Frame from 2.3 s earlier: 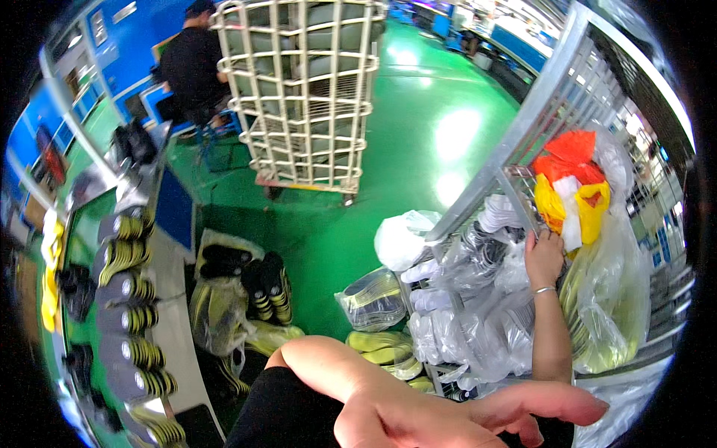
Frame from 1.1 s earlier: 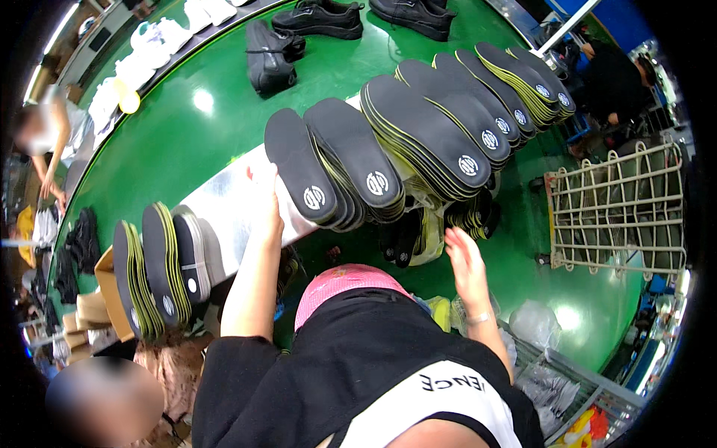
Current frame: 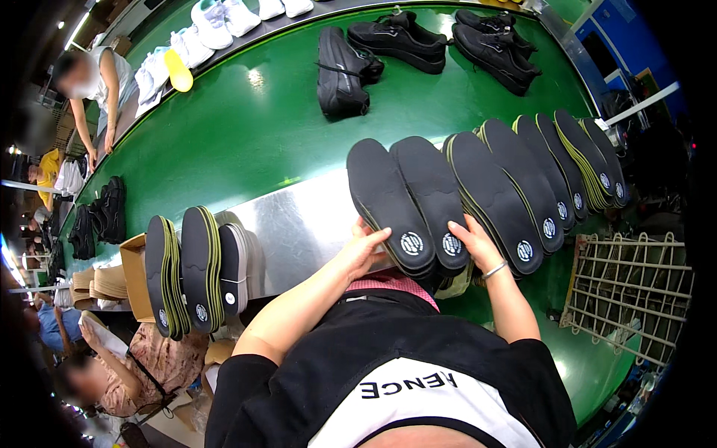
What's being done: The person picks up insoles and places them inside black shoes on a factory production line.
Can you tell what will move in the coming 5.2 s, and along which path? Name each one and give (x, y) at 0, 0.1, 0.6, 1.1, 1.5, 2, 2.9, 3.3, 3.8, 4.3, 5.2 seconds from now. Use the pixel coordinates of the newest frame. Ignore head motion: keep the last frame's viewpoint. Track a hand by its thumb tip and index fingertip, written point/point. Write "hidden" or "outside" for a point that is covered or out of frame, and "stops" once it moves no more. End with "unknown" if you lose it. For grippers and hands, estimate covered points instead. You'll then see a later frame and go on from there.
stack of black and yellow insoles: (388, 207) (390, 207) (404, 206) (404, 206) (404, 206) (395, 209) (467, 135) (508, 186) (493, 181) stops
stack of black and yellow insoles: (432, 202) (432, 200) (410, 179) (410, 179) (410, 179) (431, 193) (522, 177) (537, 226) (540, 219) stops
black shoe (left of pair): (344, 74) (344, 74) (344, 74) (323, 69) (365, 68) (351, 68) (351, 68) (351, 68) (351, 68) (345, 71) (328, 111)
black shoe (right of pair): (398, 43) (398, 43) (398, 43) (398, 43) (397, 41) (387, 44) (387, 44) (387, 44) (387, 44) (370, 39) (361, 75)
left hand: (388, 229)/(366, 215) (382, 233)/(371, 221) (312, 230)/(318, 229) (307, 230)/(314, 232) (302, 225)/(309, 230) (377, 214)/(380, 230) (448, 138)/(461, 150) (507, 171)/(507, 187) (458, 157)/(453, 162) (337, 250)/(306, 222) unknown
right hand: (452, 222)/(451, 214) (454, 224)/(455, 218) (385, 133)/(395, 125) (355, 89)/(364, 77) (420, 83)/(418, 61) (453, 220)/(467, 201) (509, 227)/(519, 205) (543, 243)/(543, 236) (555, 171)/(556, 144) (407, 70)/(402, 47) (361, 119)/(367, 113)

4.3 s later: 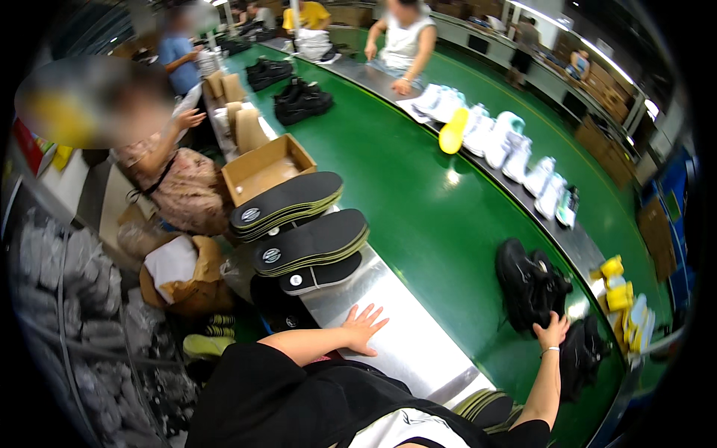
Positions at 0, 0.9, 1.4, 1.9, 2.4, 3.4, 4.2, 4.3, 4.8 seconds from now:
black shoe (left of pair): (519, 286) (489, 298) (419, 329) (420, 323) (425, 326) (413, 337) (419, 337) (419, 337) (417, 329)
black shoe (right of pair): (549, 286) (523, 303) (456, 358) (443, 374) stops
black insole with yellow underside: hidden hidden hidden hidden hidden hidden (513, 439) (513, 440) (519, 376)
right hand: (538, 329)/(554, 313) (492, 325)/(497, 325) (387, 390)/(406, 385) (399, 361)/(404, 365) (487, 325)/(474, 336) (442, 327)/(440, 323) (479, 441)/(491, 441) outside (473, 418)/(480, 416)

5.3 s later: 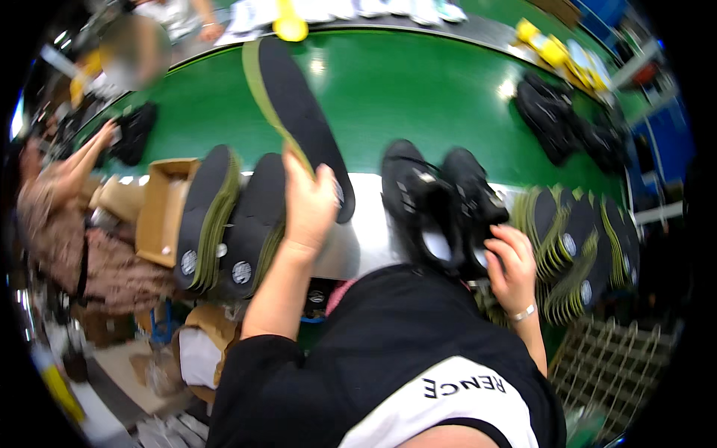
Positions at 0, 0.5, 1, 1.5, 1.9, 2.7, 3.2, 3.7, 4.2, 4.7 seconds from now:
black shoe (left of pair): (420, 207) (420, 207) (420, 207) (420, 207) (422, 195) (439, 207) (439, 207) (439, 207) (432, 208) (409, 193)
black insole with yellow underside: (298, 125) (341, 131) (374, 149) (470, 175) (494, 234) (499, 208) (502, 200) (492, 261) (452, 228) (425, 216)
left hand: (321, 167)/(291, 134) (352, 206)/(342, 168) (384, 207)/(374, 169) (457, 254)/(457, 203) (419, 224)/(400, 190) (401, 160)/(380, 124) (391, 133)/(373, 110) (393, 167)/(396, 152) (426, 168)/(422, 168) (407, 170)/(410, 176)
right hand: (490, 254)/(493, 245) (477, 247)/(478, 240) (474, 244)/(477, 234) (468, 206)/(485, 193) (514, 275)/(526, 263) (511, 257)/(528, 243) (512, 249)/(531, 232) (516, 296)/(530, 293) (478, 244)/(480, 239) (433, 229)/(436, 226)

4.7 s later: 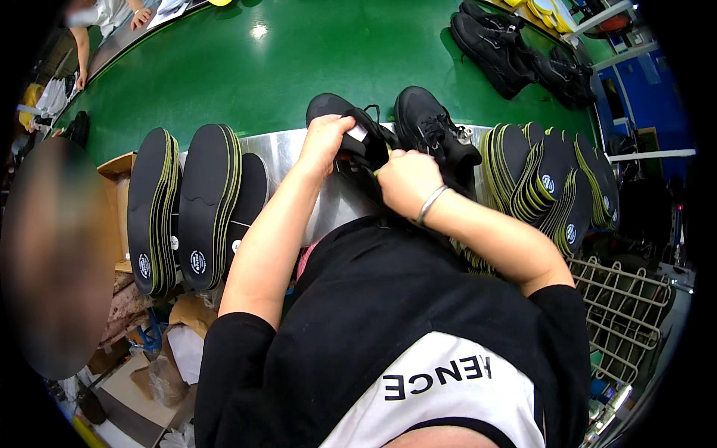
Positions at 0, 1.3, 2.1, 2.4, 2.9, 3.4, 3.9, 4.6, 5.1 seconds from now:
black shoe (left of pair): (356, 143) (354, 146) (346, 146) (361, 152) (358, 151) (351, 147) (347, 148) (324, 141) (324, 141)
black insole with yellow underside: (381, 166) hidden hidden hidden hidden hidden hidden (335, 177) (335, 177)
black insole with yellow underside: hidden hidden hidden hidden hidden (577, 211) (577, 211) (575, 209) (541, 125)
left hand: (353, 118)/(358, 125) (359, 125)/(361, 128) (349, 121)/(356, 125) (354, 118)/(359, 123) (350, 123)/(355, 126) (344, 125)/(347, 122) (349, 134)/(349, 125) (314, 108)/(299, 80) (490, 145)/(482, 125)
right hand: (392, 179)/(395, 175) (391, 180)/(394, 178) (381, 183)/(382, 180) (408, 210)/(407, 204) (392, 205)/(391, 195) (351, 178)/(349, 167) (354, 186)/(355, 173) (562, 204)/(579, 201) (522, 194)/(542, 162)

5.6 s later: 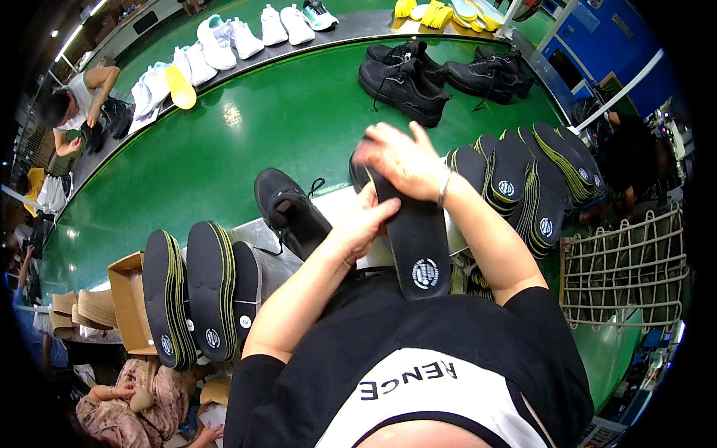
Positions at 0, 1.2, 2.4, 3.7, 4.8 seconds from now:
black shoe (right of pair): (364, 177) (364, 177) (397, 213) (376, 195) (385, 191)
black insole with yellow underside: (412, 230) (389, 206) (465, 255) hidden hidden
left hand: (400, 200)/(400, 177) (405, 185)/(393, 170) (397, 172)/(395, 175) stops
right hand: (372, 164)/(363, 154) (411, 223)/(419, 217) (453, 248)/(457, 261) (422, 219)/(427, 213) (424, 215)/(427, 205)

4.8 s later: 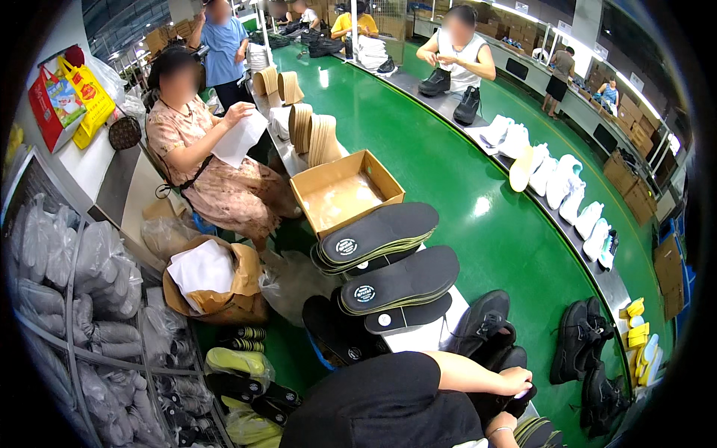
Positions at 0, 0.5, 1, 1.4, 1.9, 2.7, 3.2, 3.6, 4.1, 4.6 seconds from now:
black shoe (left of pair): (482, 327) (482, 327) (482, 327) (482, 327) (485, 329) (516, 247) stops
black shoe (right of pair): (506, 386) (503, 388) (503, 390) (504, 398) (508, 367) (553, 280) stops
left hand: (529, 387)/(526, 383) (530, 386)/(526, 383) (530, 385)/(528, 382) (531, 395)/(531, 385) (499, 384)/(486, 356) (605, 237)/(632, 213) unknown
right hand: (487, 422)/(496, 420) (476, 441)/(484, 438) (468, 432)/(495, 409) (475, 441)/(485, 436) (454, 406)/(465, 404) unknown

